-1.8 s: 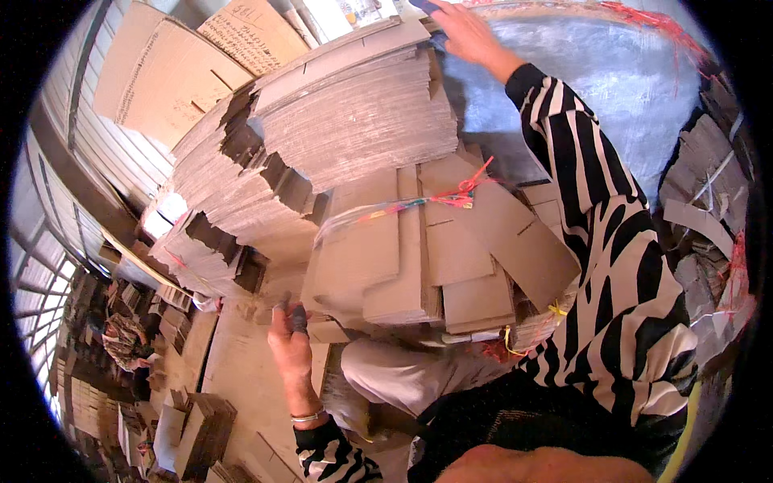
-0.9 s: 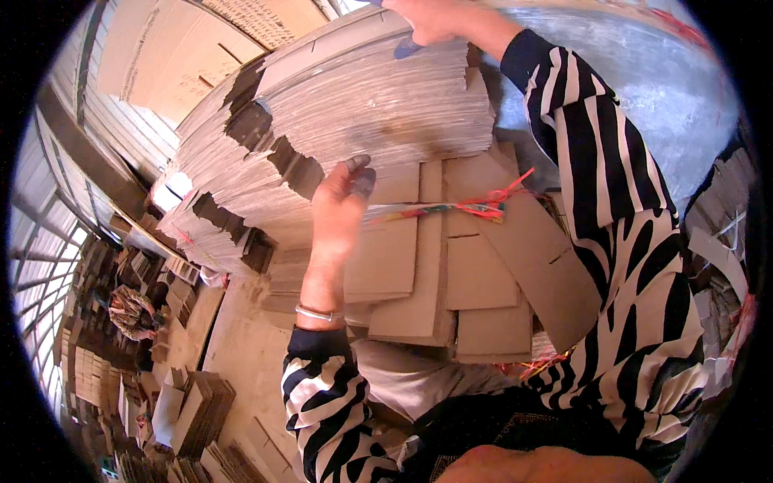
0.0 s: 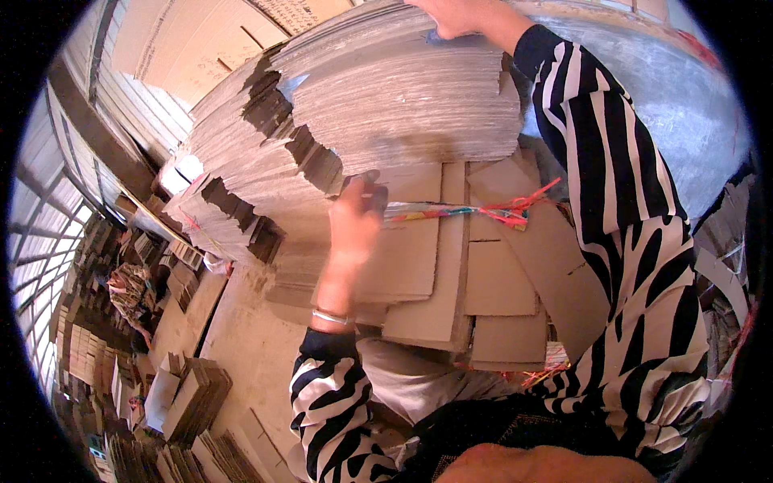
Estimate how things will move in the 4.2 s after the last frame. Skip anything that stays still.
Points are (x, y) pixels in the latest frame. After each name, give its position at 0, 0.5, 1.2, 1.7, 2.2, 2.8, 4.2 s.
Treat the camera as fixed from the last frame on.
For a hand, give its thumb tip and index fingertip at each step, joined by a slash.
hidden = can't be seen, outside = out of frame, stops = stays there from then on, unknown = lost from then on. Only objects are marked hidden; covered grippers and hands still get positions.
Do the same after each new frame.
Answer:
bunch of short slotted cardboard strips: (356, 29) (262, 85) (153, 341) (246, 387) (250, 363) (249, 331) (235, 379)
left hand: (380, 195)/(377, 176) (300, 269)/(299, 249) (165, 369)/(167, 351) (250, 404)/(250, 402) (259, 374)/(255, 371) (271, 357)/(267, 350) (247, 446)/(238, 443)
right hand: (435, 24)/(421, 4) (360, 48)/(351, 36) (153, 343)/(137, 315) (258, 392)/(249, 377) (263, 366)/(265, 354) (268, 350)/(265, 341) (237, 403)/(232, 401)

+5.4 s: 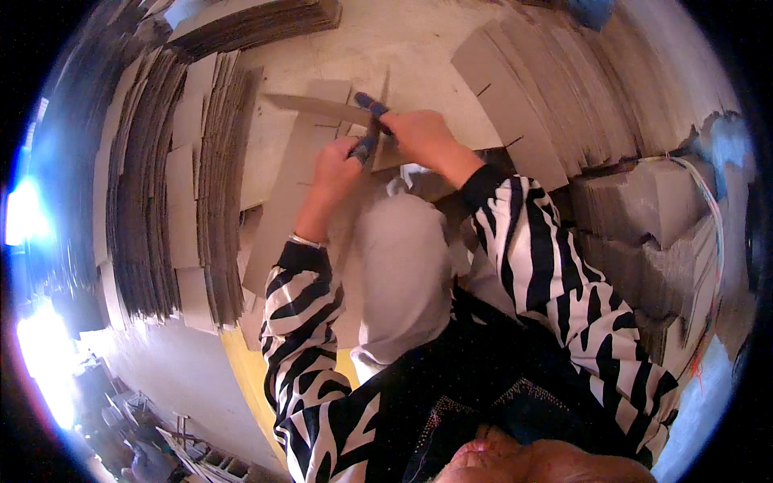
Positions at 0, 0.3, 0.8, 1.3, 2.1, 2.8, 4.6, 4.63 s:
short slotted cardboard strip: (332, 111) (372, 86) (328, 76) (307, 99) (321, 111) (357, 74) (373, 61) (366, 63)
long slotted cardboard strip: (362, 181) (372, 173) (354, 178) (349, 175) (357, 183) (361, 163) (329, 189) (327, 190)
long slotted cardboard strip: (296, 175) (298, 180) (277, 183) (298, 176) (307, 180) (320, 160) (290, 180) (287, 182)
left hand: (355, 154)/(356, 148) (322, 185)/(310, 164) (290, 158)/(287, 152) (285, 137)/(288, 141) (302, 144)/(301, 145) (268, 186)/(260, 172) (289, 191)/(285, 184) (287, 191)/(283, 184)
right hand: (404, 136)/(393, 124) (425, 124)/(414, 107) (396, 125)/(384, 113) (378, 129)/(364, 119) (397, 136)/(380, 127) (406, 101)/(394, 86) (380, 140)/(368, 127) (380, 141)/(368, 129)

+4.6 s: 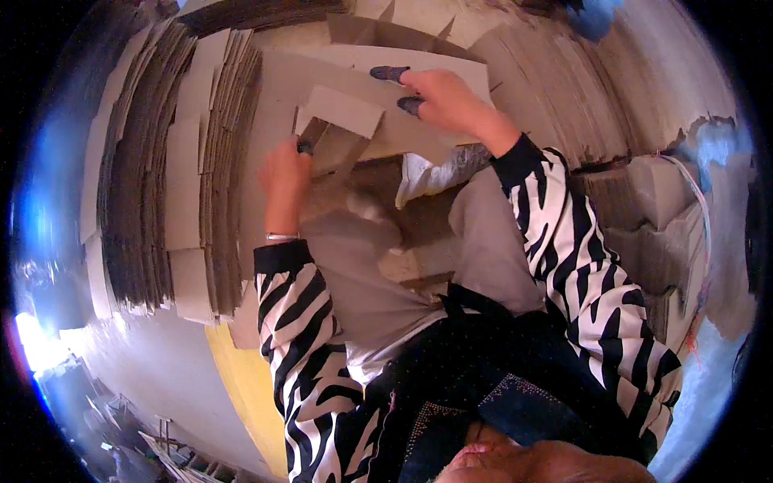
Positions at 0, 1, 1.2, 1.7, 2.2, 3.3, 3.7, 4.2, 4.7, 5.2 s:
short slotted cardboard strip: (405, 35) (413, 37) (403, 34) (407, 32) (420, 29) hidden hidden hidden (408, 52) (425, 31)
long slotted cardboard strip: (350, 155) (375, 134) (371, 130) (390, 136) (403, 114) (392, 119) (403, 112) stops
long slotted cardboard strip: (304, 145) (306, 136) (297, 137) (317, 122) (338, 96) (331, 92) (338, 90) (346, 81) (338, 85) (338, 89)
short slotted cardboard strip: (356, 97) (355, 104) (332, 109) (341, 112) (375, 121) (365, 146) (370, 148) (369, 141) (359, 152) (359, 158)
short slotted cardboard strip: hidden hidden hidden hidden hidden (365, 28) (402, 48) (386, 57) (383, 79) (385, 83)
short slotted cardboard strip: (405, 60) (395, 63) (395, 63) (395, 63) (405, 53) (423, 6) (423, 6) (423, 6) (429, 18) (433, 9)
left hand: (303, 155)/(298, 149) (350, 166)/(347, 161) (353, 160)/(350, 154) (308, 136)/(303, 125) (308, 118)/(301, 99) (327, 100)/(324, 94) (323, 108)/(319, 102) (325, 103)/(320, 98) (318, 109)/(316, 101) (317, 107)/(305, 105)
right hand: (421, 102)/(410, 88) (400, 106)/(381, 91) (412, 140)/(395, 127) (424, 146)/(407, 138) (454, 94)/(446, 73) (454, 41)/(453, 36) (472, 66)/(464, 57) (459, 95)/(448, 84) (476, 48)/(474, 36) (486, 36)/(481, 36)

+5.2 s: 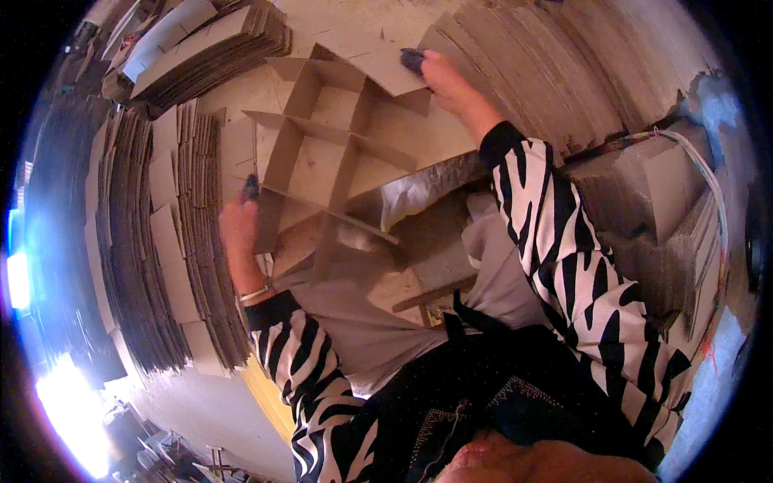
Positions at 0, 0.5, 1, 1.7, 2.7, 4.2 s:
short slotted cardboard strip: (360, 39) (334, 58) (308, 62) (337, 102) (331, 130) (331, 130)
stack of folded cardboard dividers: (190, 235) (190, 235) (190, 235) (190, 235) (176, 261) (128, 318)
left hand: (267, 182)/(261, 176) (286, 203)/(269, 164) (79, 314)/(59, 291) (184, 299)/(171, 279) (202, 350)/(206, 340) (172, 410)/(168, 400)
right hand: (430, 50)/(426, 49) (402, 56)/(383, 53) (388, 84)/(379, 72) (392, 108)/(381, 88) (260, 272)/(241, 265) (115, 260)/(127, 253)

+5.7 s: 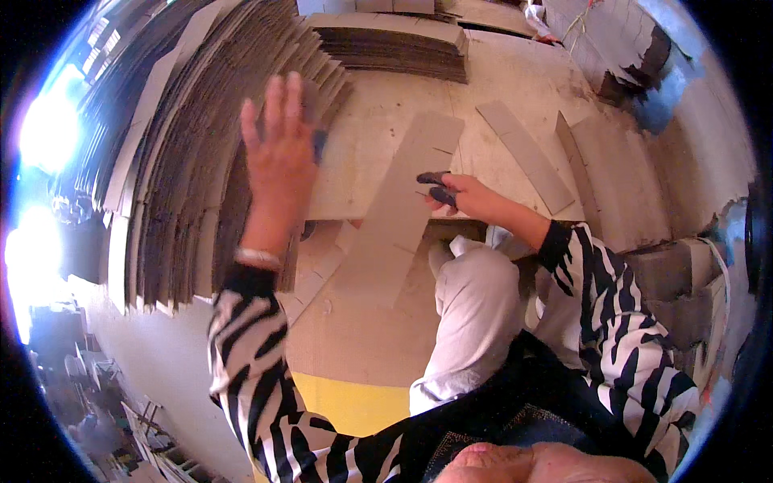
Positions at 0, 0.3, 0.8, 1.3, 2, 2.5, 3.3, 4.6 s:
stack of folded cardboard dividers: (181, 145) (181, 145) (200, 83) (213, 87) hidden hidden hidden hidden
left hand: (283, 144)/(277, 123) (257, 113)/(253, 100) (203, 82)/(188, 72) (348, 135)/(351, 124) (303, 89)/(317, 101) (331, 54)/(345, 62) (237, 70)/(219, 51) (554, 196)/(547, 210)
right hand: (423, 194)/(410, 187) (476, 192)/(466, 192) (493, 184)/(480, 189) (522, 169)/(506, 171) (519, 171)/(505, 172) (525, 183)/(511, 181) (556, 157)/(543, 157) (610, 196)/(611, 186)

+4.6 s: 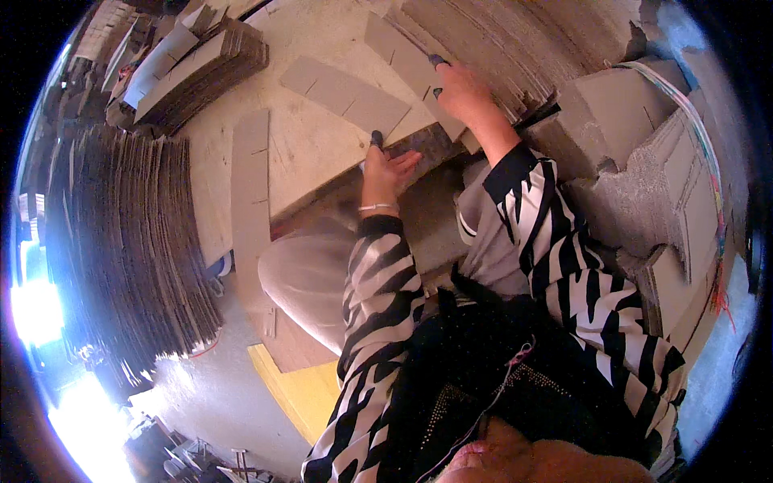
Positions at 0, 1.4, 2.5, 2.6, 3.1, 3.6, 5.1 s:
short slotted cardboard strip: (344, 97) (340, 74) (362, 76) (376, 80) (387, 68) stops
thin pink string: (501, 386) (476, 434) (352, 389) (349, 397) hidden hidden hidden
left hand: (378, 135)/(389, 149) (358, 403)/(379, 369) (311, 300)/(308, 281) (310, 300)/(300, 284) (324, 280)/(314, 275) (363, 248)/(384, 250) (393, 233)/(392, 224)
right hand: (442, 95)/(440, 81) (389, 107)/(391, 97) (398, 106)/(395, 89) (401, 109)/(400, 93) (380, 315)/(349, 287) (401, 310)/(384, 291) (424, 198)/(392, 198)

